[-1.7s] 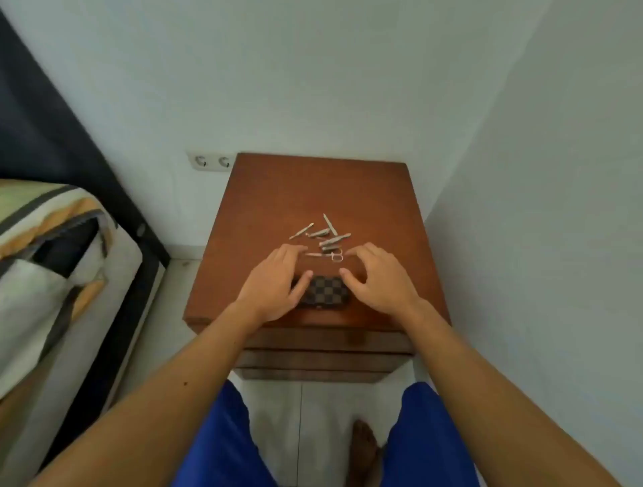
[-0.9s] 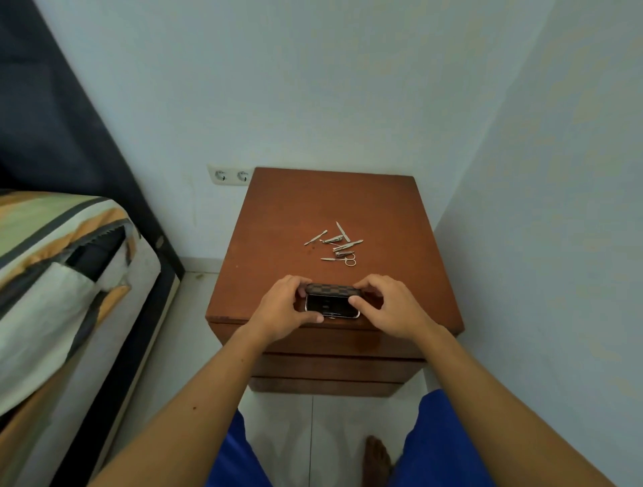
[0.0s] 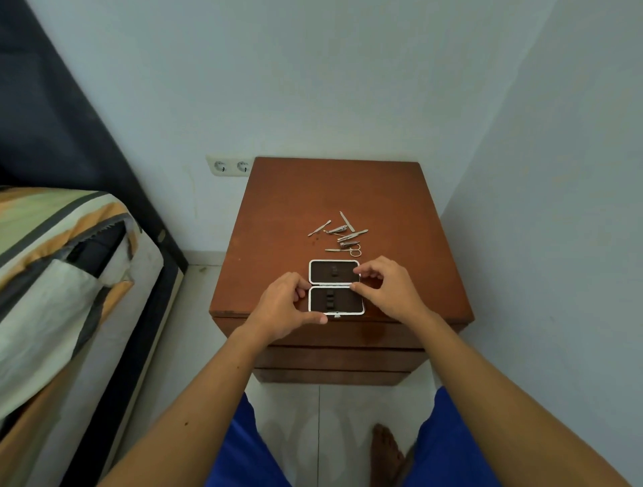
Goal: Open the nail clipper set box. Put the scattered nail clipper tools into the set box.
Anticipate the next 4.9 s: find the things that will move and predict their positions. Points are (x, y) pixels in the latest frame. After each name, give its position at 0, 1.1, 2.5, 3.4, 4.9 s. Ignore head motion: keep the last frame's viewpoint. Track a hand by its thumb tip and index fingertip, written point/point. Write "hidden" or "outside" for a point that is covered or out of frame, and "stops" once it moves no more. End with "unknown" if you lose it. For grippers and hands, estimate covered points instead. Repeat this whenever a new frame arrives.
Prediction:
silver nail clipper: (349, 244) (349, 244) (344, 232) (346, 284) (346, 285)
silver nail clipper: (338, 229) (338, 229) (338, 229) (338, 229) (354, 248)
left hand: (326, 319)/(309, 292) (319, 300)/(306, 282) (331, 303)/(315, 253) stops
right hand: (352, 287)/(354, 274) (344, 264)/(352, 262) (350, 233)/(349, 232) (342, 283)/(341, 271) (360, 241)/(357, 242)

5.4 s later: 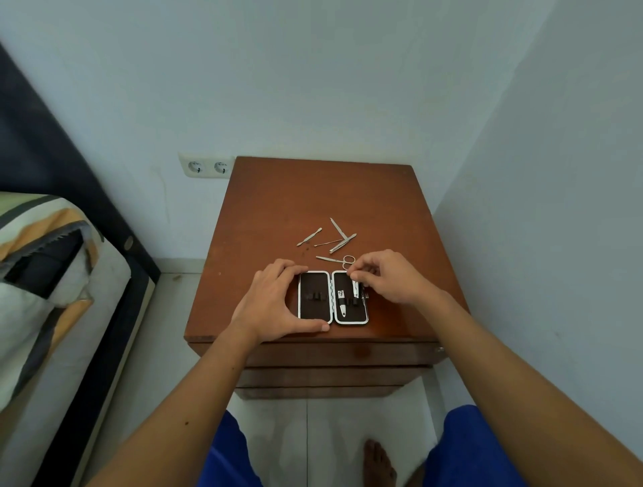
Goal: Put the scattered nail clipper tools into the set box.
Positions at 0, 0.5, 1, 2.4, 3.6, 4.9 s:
silver nail clipper: (356, 287) (355, 304) stops
metal cuticle pusher: (343, 243) (343, 243) (343, 243) (321, 265) (317, 296) (317, 298)
right hand: (352, 275)/(349, 277) (355, 298)/(351, 287) (357, 315)/(351, 292) (319, 260)/(319, 248) (311, 306)/(315, 268) (347, 260)/(351, 256)

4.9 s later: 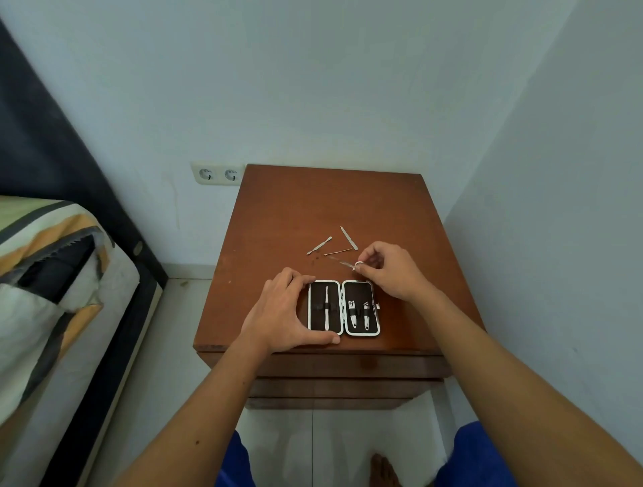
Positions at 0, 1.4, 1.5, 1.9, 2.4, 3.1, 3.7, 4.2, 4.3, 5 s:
small nail scissors: (354, 266) (358, 298) (359, 298) (359, 306) stops
right hand: (357, 269)/(362, 266) (354, 301)/(354, 271) (355, 312)/(356, 274) (354, 323)/(352, 286) (359, 247)/(358, 248) (359, 248)/(358, 254) (364, 245)/(357, 253) (345, 238)/(343, 233) (344, 239)/(340, 231) (345, 240)/(341, 238)

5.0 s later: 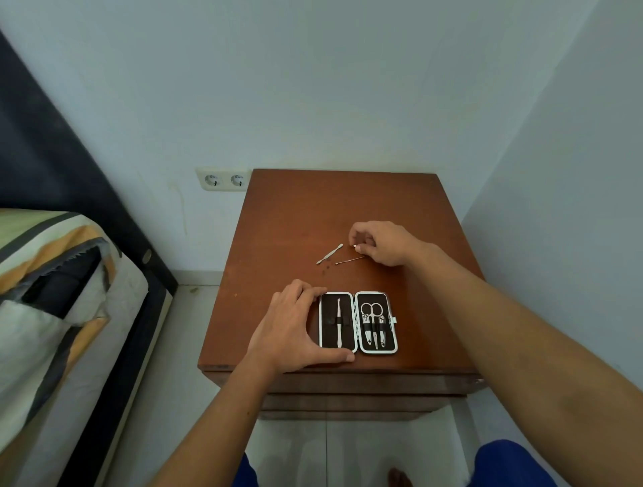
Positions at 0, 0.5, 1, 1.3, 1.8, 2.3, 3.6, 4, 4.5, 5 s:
flat metal nail file: (359, 247) (371, 241) (365, 279) (360, 297) (352, 291) (349, 290) (348, 326) stops
thin metal ear pick: (349, 260) (349, 260) (349, 260) (349, 260) (349, 260) (349, 260) (349, 261) (348, 259) (346, 296) (337, 306)
right hand: (357, 247)/(354, 245) (369, 240)/(368, 242) (367, 279)/(362, 277) (355, 300)/(350, 301) (344, 304)/(354, 266) (349, 299)/(347, 275) (366, 254)/(364, 251) (364, 255)/(363, 259) (365, 283)/(363, 288) (350, 288)/(347, 290)

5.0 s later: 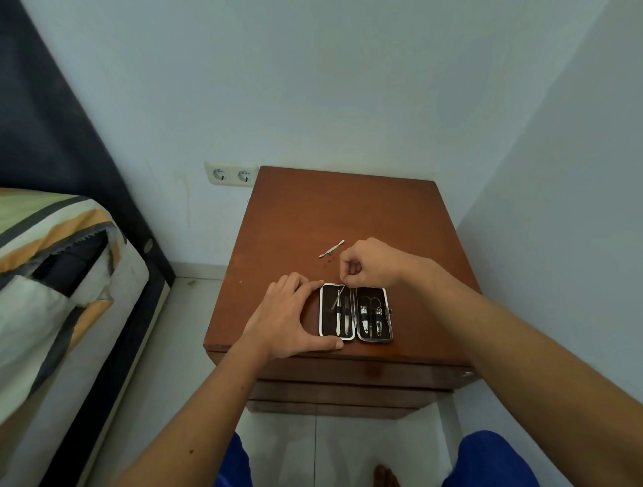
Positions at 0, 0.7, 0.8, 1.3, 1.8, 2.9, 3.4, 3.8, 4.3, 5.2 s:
metal tweezers: (332, 249) (332, 249) (332, 249) (332, 249) (332, 249) (333, 245) (332, 244) (334, 259) (328, 284) (324, 305)
right hand: (350, 280)/(347, 283) (342, 281)/(338, 282) (340, 281)/(337, 282) (336, 297)/(327, 287) (330, 316)/(332, 284) (316, 250)/(342, 240) (317, 252)/(343, 231) (335, 259)/(339, 246) (325, 286)/(330, 270) (325, 322)/(324, 283)

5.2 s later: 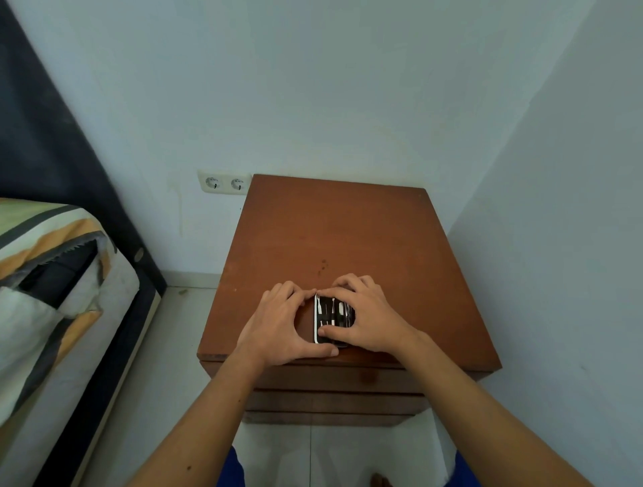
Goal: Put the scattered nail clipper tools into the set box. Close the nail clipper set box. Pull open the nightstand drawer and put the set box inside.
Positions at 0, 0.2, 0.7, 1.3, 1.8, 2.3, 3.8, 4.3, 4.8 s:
checkered manicure case: (342, 318) (341, 318) (349, 319) (349, 321) (347, 319) (350, 319) (351, 336) stops
metal tweezers: (320, 311) (321, 316) (349, 318) (349, 318) (349, 318) (349, 318) hidden hidden hidden
wooden nightstand drawer: (343, 379) (343, 379) (343, 379) (343, 379) (343, 379) (343, 379) (343, 379) (347, 382) (353, 426)
left hand: (339, 348)/(315, 290) (339, 349)/(316, 289) (337, 347)/(316, 292) (316, 311)/(315, 295) (314, 306)/(317, 291) (312, 301)/(320, 293) (277, 370)/(237, 329) (246, 371)/(211, 348) (238, 431)/(191, 406)
right hand: (319, 329)/(318, 290) (319, 336)/(322, 299) (381, 303)/(369, 293) (367, 354)/(386, 344) (375, 321)/(381, 307) (381, 292)/(378, 291) (412, 378)/(464, 328) (442, 375)/(492, 359) (458, 426)/(502, 404)

